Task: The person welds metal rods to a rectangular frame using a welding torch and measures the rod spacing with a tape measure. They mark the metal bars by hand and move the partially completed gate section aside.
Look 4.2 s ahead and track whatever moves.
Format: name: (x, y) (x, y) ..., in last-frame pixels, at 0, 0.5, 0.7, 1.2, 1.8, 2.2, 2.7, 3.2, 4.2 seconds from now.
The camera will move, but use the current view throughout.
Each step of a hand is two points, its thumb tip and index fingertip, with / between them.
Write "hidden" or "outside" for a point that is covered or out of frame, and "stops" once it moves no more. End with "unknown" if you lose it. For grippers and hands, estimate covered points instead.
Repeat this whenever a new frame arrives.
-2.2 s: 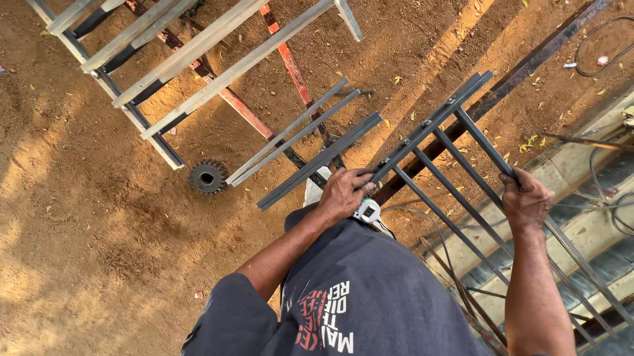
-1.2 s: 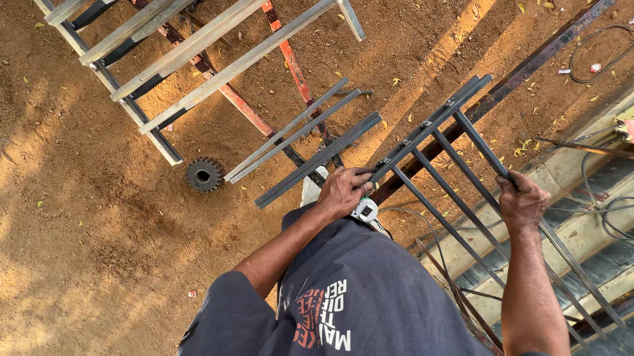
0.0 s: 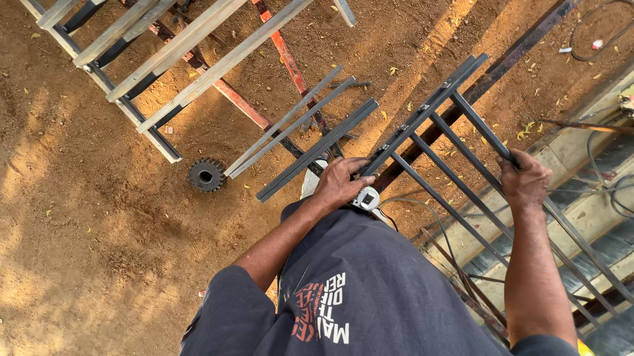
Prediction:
left hand: (373, 184)/(369, 166) (371, 182)/(367, 167) (369, 182)/(365, 169) (365, 182)/(362, 168) (365, 182)/(361, 168) (364, 182)/(359, 168) stops
right hand: (500, 153)/(505, 153) (498, 156)/(504, 154) (497, 156)/(503, 154) (496, 157)/(503, 152) (497, 155)/(503, 150) (498, 153)/(502, 150) (496, 153)/(501, 150) (490, 165)/(500, 157) (421, 194)/(427, 193)

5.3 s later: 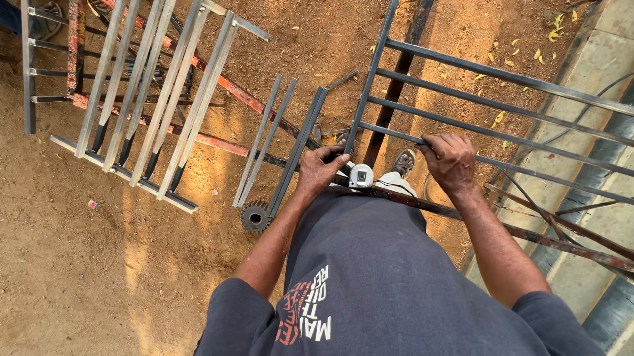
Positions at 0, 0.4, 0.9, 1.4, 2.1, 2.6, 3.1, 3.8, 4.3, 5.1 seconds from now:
black welding electrode holder: outside outside outside outside outside (599, 276) (549, 284) (428, 303) (387, 270) (379, 258)
left hand: (346, 159)/(343, 149) (346, 158)/(342, 148) (345, 158)/(342, 148) (345, 162)/(341, 154) (334, 161)/(328, 149) (346, 158)/(341, 147) (345, 159)/(337, 147) (336, 165)/(335, 156) stops
right hand: (418, 146)/(425, 140) (419, 144)/(425, 140) (418, 148)/(425, 140) (418, 154)/(427, 137) (587, 256)/(605, 262) (613, 276)/(615, 285) (599, 292)/(584, 289) (385, 307)/(438, 274) (346, 271)/(411, 241) (339, 263)/(398, 232)

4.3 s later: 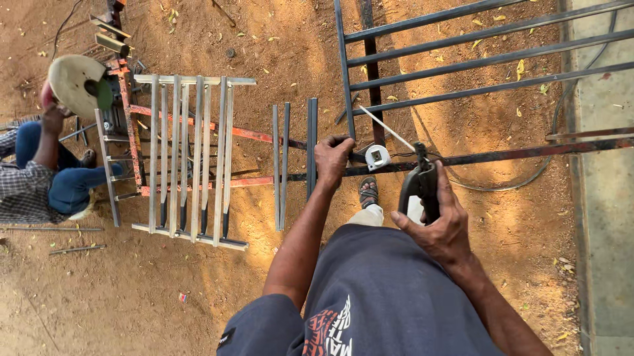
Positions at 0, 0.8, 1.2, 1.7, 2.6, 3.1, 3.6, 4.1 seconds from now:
black welding electrode holder: (423, 186) (411, 180) (413, 178) outside outside outside (576, 179) (448, 184)
right hand: (392, 215)/(443, 160) (384, 212)/(427, 160) (385, 208)/(428, 157) outside outside unknown

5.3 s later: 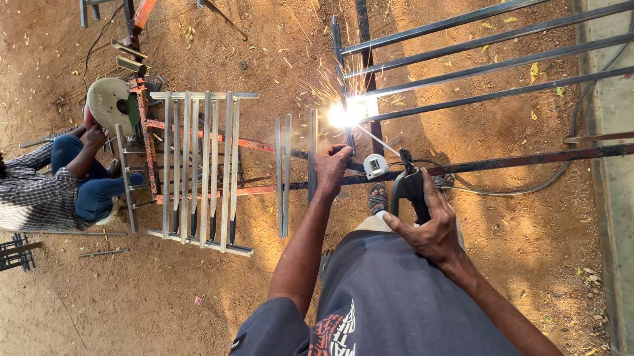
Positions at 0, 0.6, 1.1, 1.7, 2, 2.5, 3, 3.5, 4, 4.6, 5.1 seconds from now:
black welding electrode holder: (411, 190) (407, 189) (460, 183) outside outside outside outside stops
short dark square metal bar: (311, 158) (311, 158) (311, 158) (311, 158) (311, 158) (311, 158) (291, 154) (297, 163) (291, 151) outside outside
left hand: (350, 149)/(348, 146) (348, 149)/(347, 146) (349, 151)/(346, 148) (339, 151)/(339, 151) (331, 157)/(328, 156) (352, 143)/(348, 143) (306, 175)/(302, 176) (318, 169)/(312, 173) (293, 145)/(295, 145) outside outside
right hand: (387, 219)/(427, 169) (385, 218)/(424, 167) (426, 206)/(476, 157) outside outside outside outside (529, 197)/(541, 186) (549, 178)/(551, 169) outside outside

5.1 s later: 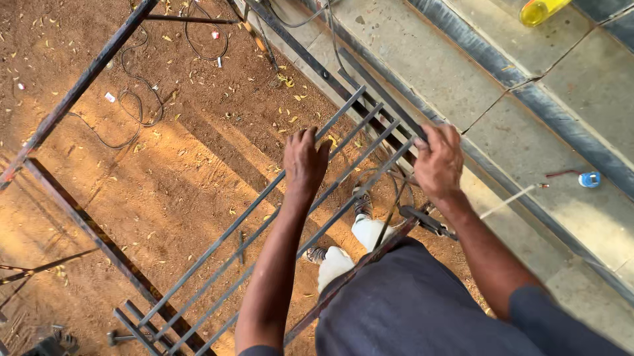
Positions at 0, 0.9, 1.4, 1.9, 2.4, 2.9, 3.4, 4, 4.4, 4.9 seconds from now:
short dark square metal bar: (384, 97) (374, 109) (376, 109) (378, 113) (374, 111) stops
left hand: (328, 143)/(313, 128) (328, 136)/(324, 135) (328, 136)/(324, 136) (333, 129)/(322, 119) (342, 94)/(353, 89) (351, 95)/(360, 95) (352, 104)/(359, 94) (377, 186)/(370, 185) stops
right hand: (417, 139)/(420, 129) (405, 147)/(407, 134) (405, 144)/(406, 132) (408, 150)/(417, 139) (412, 152)/(416, 143) (410, 150)/(413, 143) stops

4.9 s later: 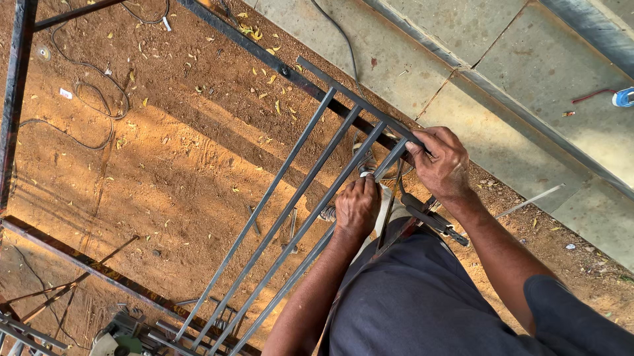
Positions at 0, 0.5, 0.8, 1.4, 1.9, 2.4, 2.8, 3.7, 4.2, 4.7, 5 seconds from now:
white tape measure: hidden hidden hidden hidden hidden hidden hidden outside outside (363, 336) (453, 318)
short dark square metal bar: (362, 103) (361, 102) (362, 103) (365, 99) (366, 98) (387, 112) stops
left hand: (376, 185)/(368, 177) (375, 183)/(368, 178) (375, 184)/(366, 175) (376, 179)/(368, 177) (377, 177)/(369, 177) (351, 204)/(347, 200) (341, 219)/(334, 213) (278, 342)/outside (288, 347)/outside (371, 335)/(352, 311) (413, 309)/(400, 282)
right hand: (409, 144)/(412, 133) (408, 143)/(413, 132) (408, 145)/(413, 132) (409, 140)/(414, 127) (410, 138)/(416, 123) (447, 180)/(447, 155) (444, 155)/(457, 134) (366, 209)/(359, 201) (327, 320)/(318, 308) (363, 321)/(362, 298) (447, 298)/(448, 285)

